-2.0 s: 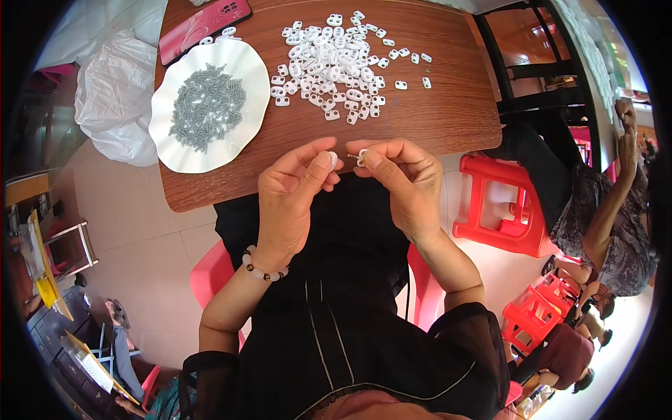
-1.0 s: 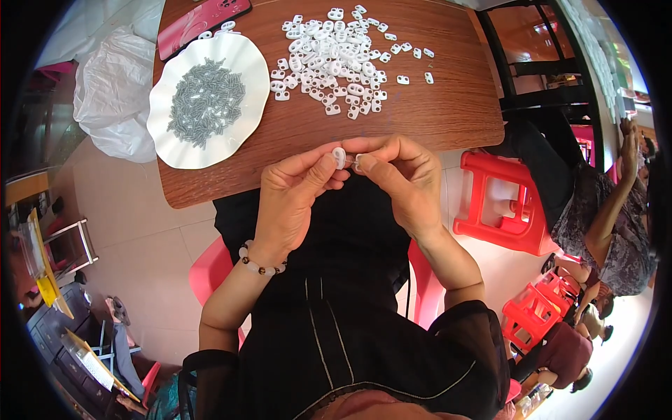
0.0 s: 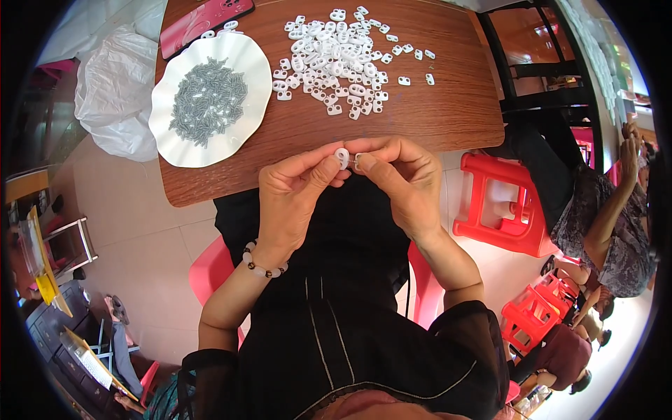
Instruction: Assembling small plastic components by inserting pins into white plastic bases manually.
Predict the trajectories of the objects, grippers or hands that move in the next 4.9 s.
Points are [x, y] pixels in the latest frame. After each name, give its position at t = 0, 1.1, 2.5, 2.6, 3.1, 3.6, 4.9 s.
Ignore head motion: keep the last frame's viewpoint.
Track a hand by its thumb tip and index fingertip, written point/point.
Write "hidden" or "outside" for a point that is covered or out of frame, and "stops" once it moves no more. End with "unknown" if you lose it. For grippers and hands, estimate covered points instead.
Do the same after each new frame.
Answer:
white oval plastic base: hidden [342, 158] hidden hidden [345, 160] [355, 166] [373, 156]
white plastic insert with metal spring: [358, 161] [358, 160] [359, 156] [357, 157] [353, 163] [365, 173] [377, 165]
right hand: [368, 160]/[366, 164] [368, 159]/[364, 158] [367, 156]/[361, 152] [365, 158]/[361, 153] [363, 162]/[357, 164] [365, 177]/[368, 152] [374, 175]/[360, 140]

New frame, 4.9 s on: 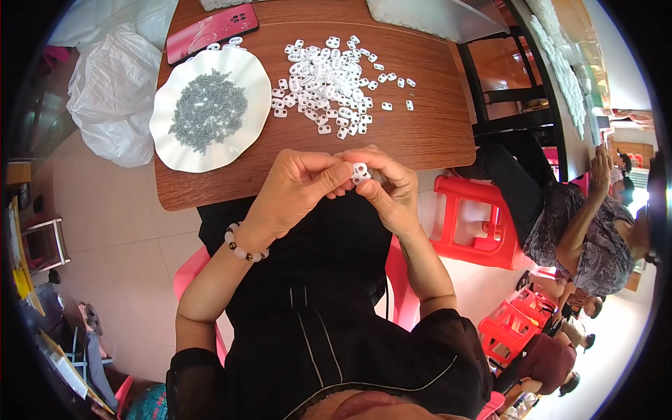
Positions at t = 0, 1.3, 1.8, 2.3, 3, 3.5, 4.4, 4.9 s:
white oval plastic base: [359, 170] [360, 163] [362, 167] [357, 159] [352, 158] [351, 159] [352, 165] [358, 172]
white plastic insert with metal spring: [362, 177] [363, 171] [365, 173] [362, 165] [358, 163] [356, 165] [355, 173] [361, 179]
left hand: [351, 167]/[357, 179] [351, 162]/[354, 174] [352, 165]/[355, 183] [349, 161]/[356, 165] [342, 158]/[351, 163] [341, 158]/[350, 165] [343, 165]/[349, 172] [348, 173]/[356, 174]
right hand: [359, 186]/[348, 155] [360, 180]/[354, 142] [364, 182]/[348, 155] [363, 173]/[364, 155] [362, 166]/[363, 163] [360, 167]/[363, 167] [360, 170]/[349, 144] [367, 181]/[338, 160]

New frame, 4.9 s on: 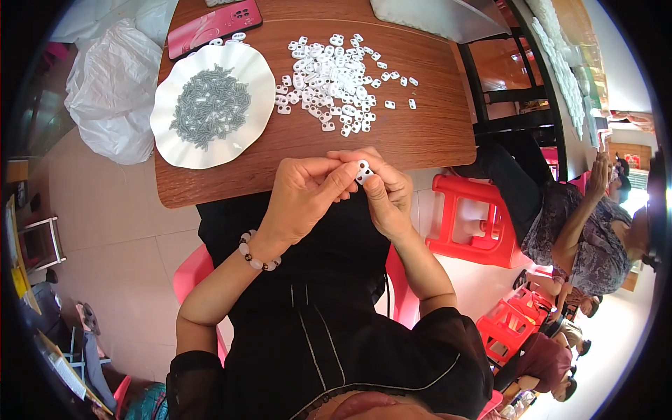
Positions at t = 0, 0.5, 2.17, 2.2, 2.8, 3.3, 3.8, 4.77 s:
left hand: [353, 171]/[360, 172] [354, 173]/[362, 182] [351, 179]/[358, 187] [351, 178]/[358, 186] [346, 171]/[353, 182] [347, 174]/[355, 180] [351, 179]/[358, 185] [341, 169]/[352, 171]

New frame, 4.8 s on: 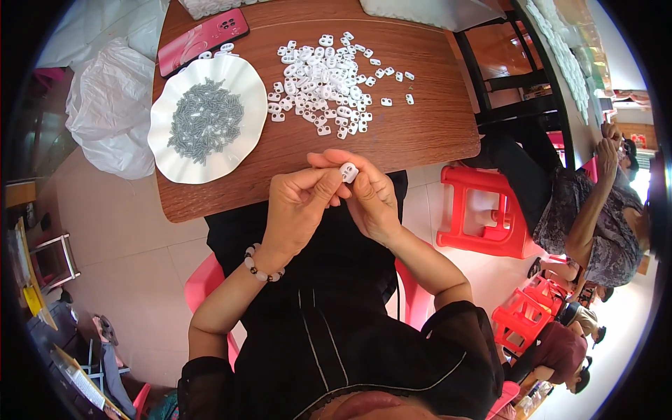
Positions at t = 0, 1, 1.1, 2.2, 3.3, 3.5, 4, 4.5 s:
right hand: [369, 173]/[330, 153] [350, 184]/[337, 150] [348, 184]/[339, 149] [349, 181]/[357, 165] [364, 171]/[340, 158] [361, 169]/[348, 164] [352, 171]/[349, 172] [353, 173]/[344, 159]

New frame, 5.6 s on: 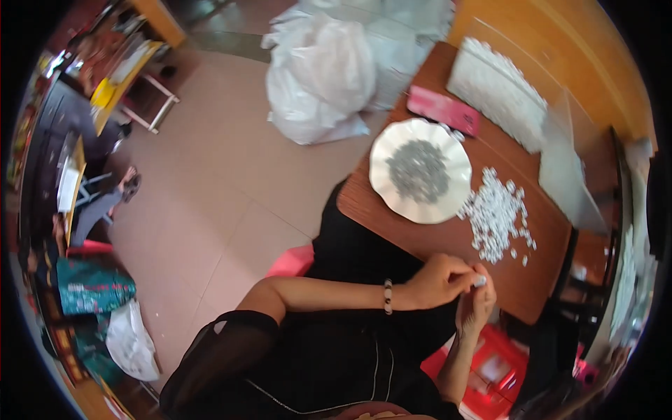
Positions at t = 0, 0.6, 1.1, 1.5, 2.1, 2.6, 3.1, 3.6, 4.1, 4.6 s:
white oval plastic base: [479, 280] [479, 276] [512, 253] hidden hidden hidden hidden hidden hidden hidden
white oval plastic base: hidden hidden hidden hidden hidden [507, 206] [477, 241] [464, 252] [452, 243] [457, 251]
left hand: [475, 279]/[470, 282] [474, 271]/[467, 281] [465, 266]/[462, 278] [464, 268]/[460, 282] [463, 263]/[460, 277] [462, 253]/[462, 263] [463, 247]/[467, 244] [461, 250]/[462, 255] [454, 236]/[447, 252] [460, 241]/[455, 250]
right hand: [485, 291]/[474, 267] [485, 286]/[475, 262] [509, 251]/[508, 242] [594, 165]/[599, 162] [510, 215]/[509, 206] [509, 210]/[506, 209] [475, 251]/[486, 243] [469, 264]/[476, 257] [513, 223]/[512, 214] [512, 218]/[515, 214]

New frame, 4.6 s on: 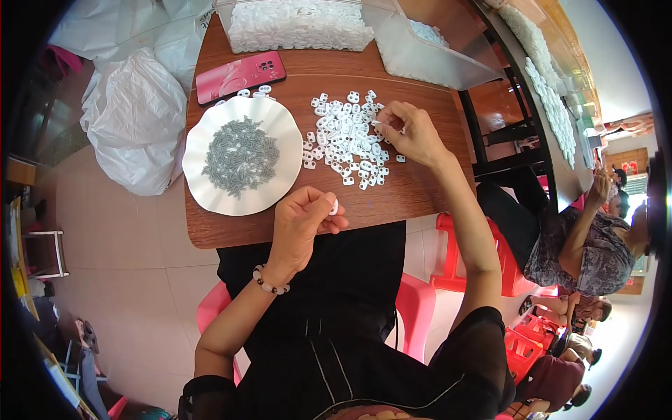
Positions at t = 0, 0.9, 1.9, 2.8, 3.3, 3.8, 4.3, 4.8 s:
flat white plastic insert: [376, 123] [366, 164] hidden hidden hidden hidden hidden [332, 195]
small metal spring: hidden hidden hidden hidden [264, 171] [307, 193] hidden hidden
left hand: [329, 195]/[332, 206] [340, 202]/[346, 198] [252, 182]/[259, 181] [250, 176]/[256, 177] [264, 176]/[268, 180] [305, 196]/[306, 201] [309, 197]/[311, 200] [308, 202]/[313, 205]
right hand: [383, 129]/[384, 123] [374, 166]/[369, 163] [274, 116]/[271, 112] [271, 124]/[271, 119] [283, 175]/[279, 168] [322, 198]/[321, 192] [337, 197]/[327, 188] [336, 200]/[335, 197]

